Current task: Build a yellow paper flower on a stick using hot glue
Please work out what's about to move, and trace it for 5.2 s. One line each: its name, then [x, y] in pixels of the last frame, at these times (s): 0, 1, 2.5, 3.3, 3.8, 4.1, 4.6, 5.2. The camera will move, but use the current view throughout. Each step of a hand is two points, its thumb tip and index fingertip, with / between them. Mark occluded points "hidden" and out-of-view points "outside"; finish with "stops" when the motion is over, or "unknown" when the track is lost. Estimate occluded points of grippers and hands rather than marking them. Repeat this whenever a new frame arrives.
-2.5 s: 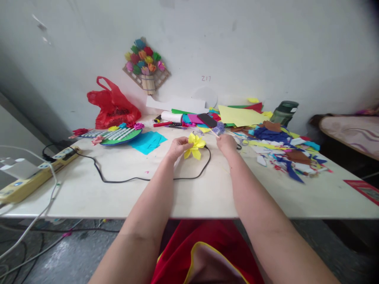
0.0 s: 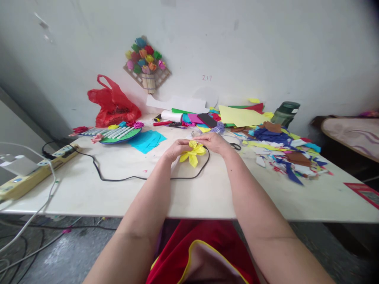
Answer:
left hand: [193, 150]/[194, 149] [188, 141]/[189, 143] [190, 142]/[188, 146] stops

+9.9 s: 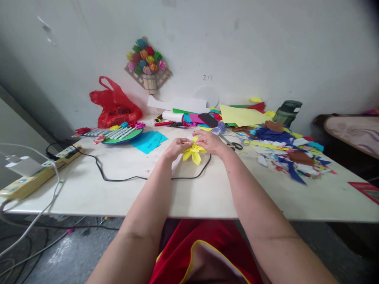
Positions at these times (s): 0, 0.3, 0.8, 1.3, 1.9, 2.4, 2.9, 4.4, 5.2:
yellow paper flower: [194, 151] [193, 151] [194, 149] [196, 147] [197, 145] [198, 143] [200, 140] [193, 144] [191, 148]
left hand: [195, 145]/[193, 146] [192, 144]/[192, 146] [193, 140]/[192, 143] [195, 141]/[193, 139] [194, 145]/[196, 142] [195, 143]/[196, 141] [199, 144]/[199, 134] [185, 132]/[190, 136] [188, 134]/[189, 142]
right hand: [196, 142]/[195, 147] [196, 142]/[194, 146] [197, 141]/[194, 145] [200, 140]/[196, 144] [200, 141]/[196, 144] [200, 140]/[197, 143] [205, 136]/[200, 138] [196, 139]/[197, 140] [195, 142]/[193, 144]

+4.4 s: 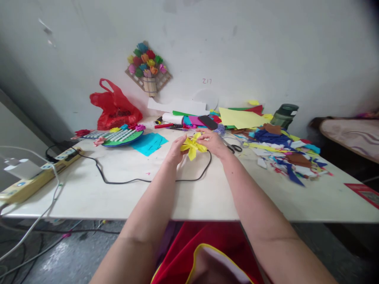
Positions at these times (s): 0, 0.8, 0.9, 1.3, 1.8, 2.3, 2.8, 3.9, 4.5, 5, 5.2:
yellow paper flower: [194, 146] [192, 150] [192, 150] [191, 149] [192, 147] [193, 147] [193, 148] [198, 142] [199, 140] [198, 143] [195, 147]
left hand: [186, 135]/[191, 139] [189, 137]/[190, 144] [188, 136]/[190, 144] [187, 136]/[188, 143] [183, 139]/[187, 141] [187, 142]/[190, 142] [191, 146]/[191, 147] [193, 145]/[194, 141] [195, 144]/[196, 137] [191, 136]/[195, 140] [187, 132]/[191, 142]

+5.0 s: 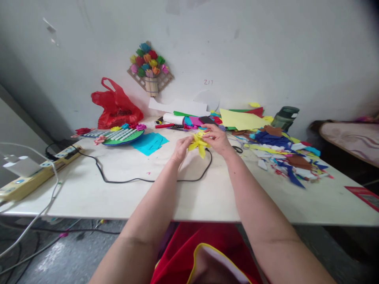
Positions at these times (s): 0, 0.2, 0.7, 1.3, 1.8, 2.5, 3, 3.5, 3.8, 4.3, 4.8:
yellow paper flower: [199, 144] [196, 147] [194, 150] [195, 150] [195, 150] [194, 150] [195, 147] [196, 142] [196, 143] stops
left hand: [192, 136]/[196, 140] [188, 132]/[192, 142] [192, 143]/[192, 145] [193, 142]/[189, 146] [193, 141]/[190, 146] [190, 138]/[193, 143] [198, 148]/[188, 131] [200, 148]/[190, 136] [200, 148]/[191, 140] [198, 150]/[192, 142] [199, 150]/[192, 143]
right hand: [201, 138]/[201, 140] [197, 141]/[198, 144] [197, 144]/[196, 147] [201, 143]/[197, 143] [198, 145]/[197, 148] [199, 143]/[197, 147] [201, 141]/[199, 146] [203, 139]/[201, 142] [203, 139]/[200, 143] [202, 141]/[202, 146] [202, 142]/[202, 147]

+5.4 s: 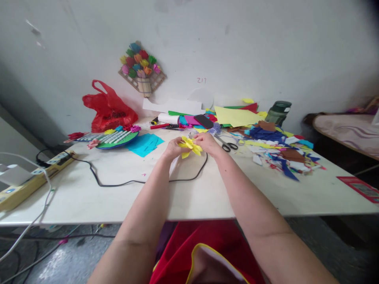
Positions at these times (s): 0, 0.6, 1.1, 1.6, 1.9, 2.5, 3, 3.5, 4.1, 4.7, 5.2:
left hand: [193, 150]/[188, 144] [189, 151]/[187, 145] [188, 153]/[187, 146] [187, 153]/[188, 147] [187, 153]/[188, 145] [190, 149]/[187, 144] [188, 150]/[185, 144] [188, 150]/[186, 143] [187, 144]/[184, 143] stops

